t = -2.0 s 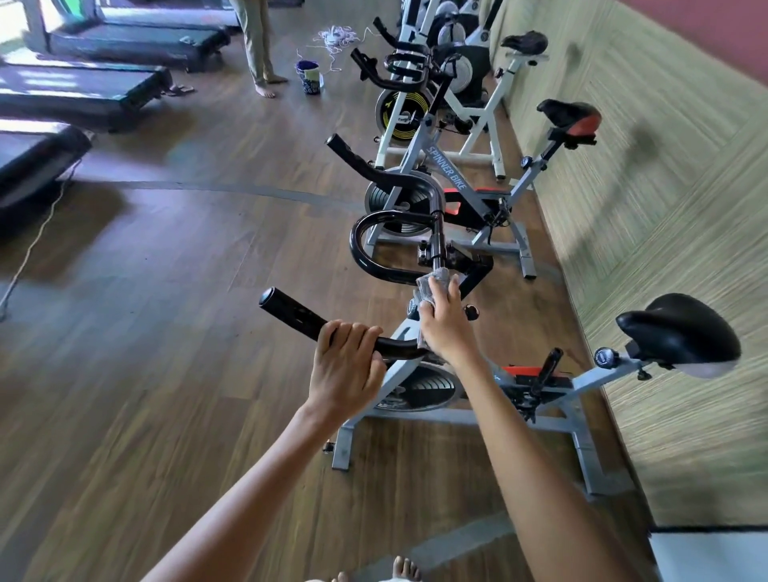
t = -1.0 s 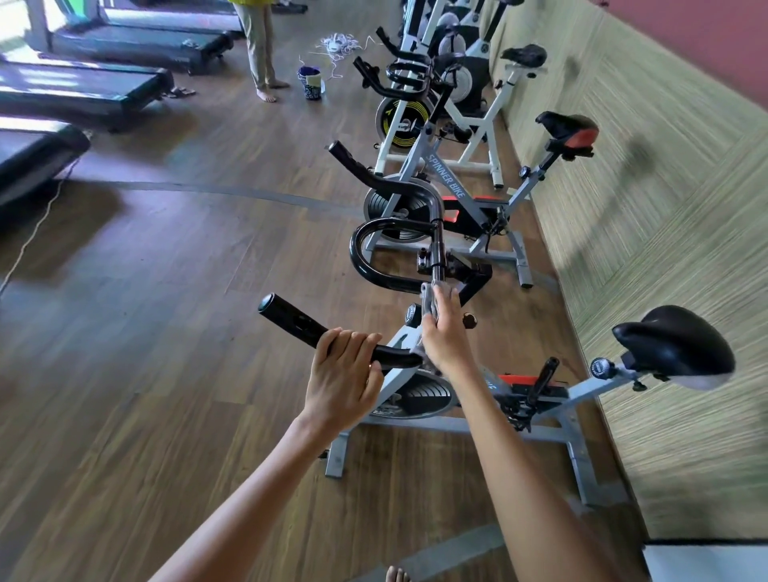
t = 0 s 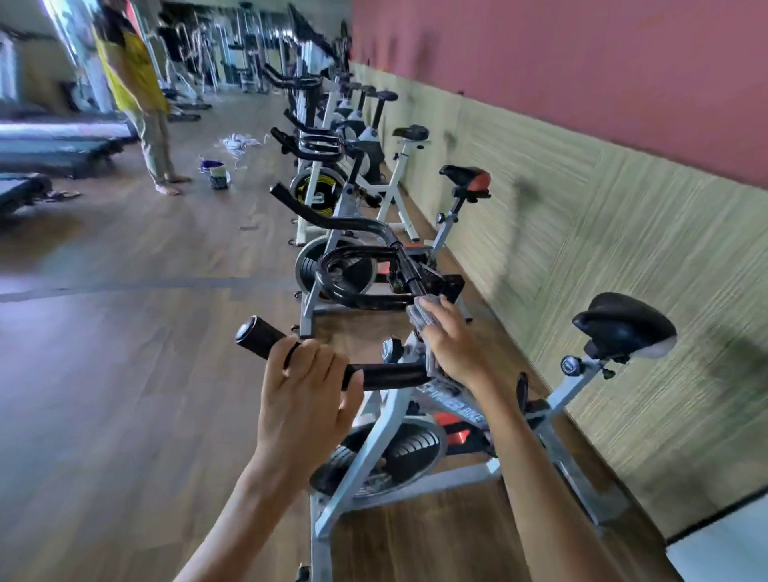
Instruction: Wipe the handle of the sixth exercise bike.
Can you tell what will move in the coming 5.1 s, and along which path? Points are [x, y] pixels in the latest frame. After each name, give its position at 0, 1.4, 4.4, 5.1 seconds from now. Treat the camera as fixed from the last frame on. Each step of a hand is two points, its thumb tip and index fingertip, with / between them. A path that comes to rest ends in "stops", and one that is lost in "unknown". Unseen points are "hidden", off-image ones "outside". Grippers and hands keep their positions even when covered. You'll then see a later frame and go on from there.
gray rag: [422, 319] [358, 372] [436, 382] [407, 384]
left hand: [351, 361]/[329, 372] [311, 368]/[313, 354] [391, 394]/[386, 358] [304, 379]/[314, 334]
right hand: [426, 322]/[418, 297] [351, 376]/[367, 350] [487, 364]/[433, 358] [407, 400]/[403, 352]

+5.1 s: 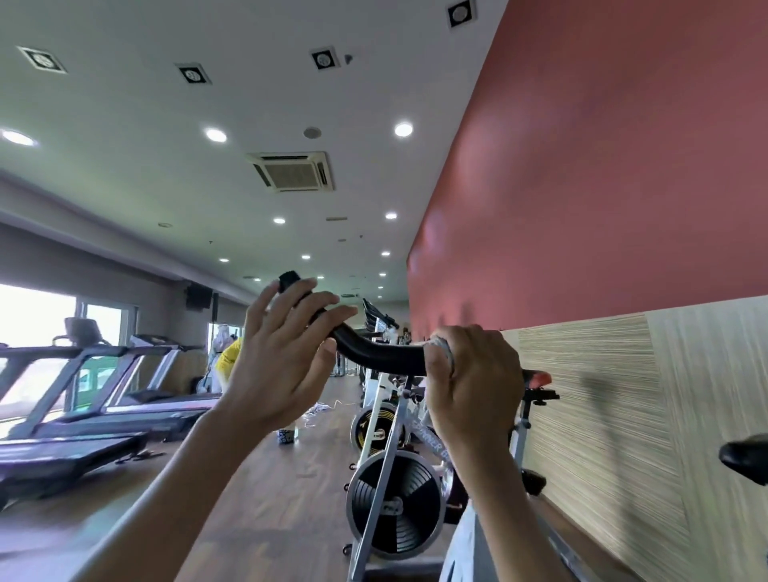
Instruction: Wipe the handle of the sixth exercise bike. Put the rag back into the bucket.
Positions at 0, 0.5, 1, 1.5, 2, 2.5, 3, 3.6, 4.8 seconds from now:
gray rag: [444, 353] [436, 360] [457, 363] [479, 366] [445, 313] [359, 275] outside [60, 421] [190, 385]
left hand: [327, 331]/[344, 310] [321, 318]/[331, 301] [389, 356]/[381, 350] [393, 355]/[388, 357] [392, 345]/[382, 358] [273, 365]/[281, 384] outside outside [163, 382]/[162, 388]
right hand: [438, 329]/[439, 339] [415, 345]/[434, 339] unknown

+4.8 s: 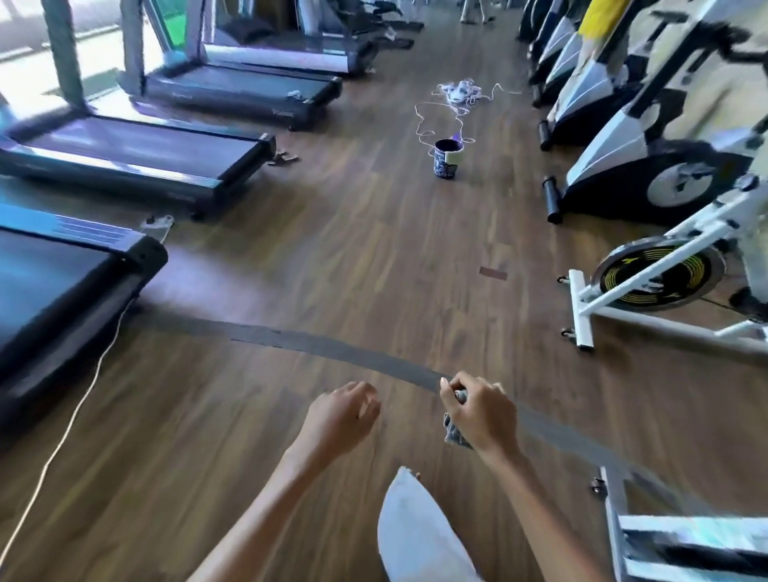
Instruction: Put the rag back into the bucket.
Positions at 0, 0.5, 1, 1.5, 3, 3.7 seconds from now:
gray rag: [455, 424] [434, 224] [429, 151] [441, 103] [456, 48] [445, 41]
left hand: [376, 397]/[373, 398] [384, 211]/[382, 218] [392, 137]/[390, 144] [413, 90]/[412, 96] [457, 45]/[457, 48] [443, 39]/[448, 42]
right hand: [444, 380]/[456, 399] [428, 209]/[437, 215] [427, 138]/[432, 144] [439, 93]/[444, 97] [463, 44]/[460, 46] [451, 40]/[447, 43]

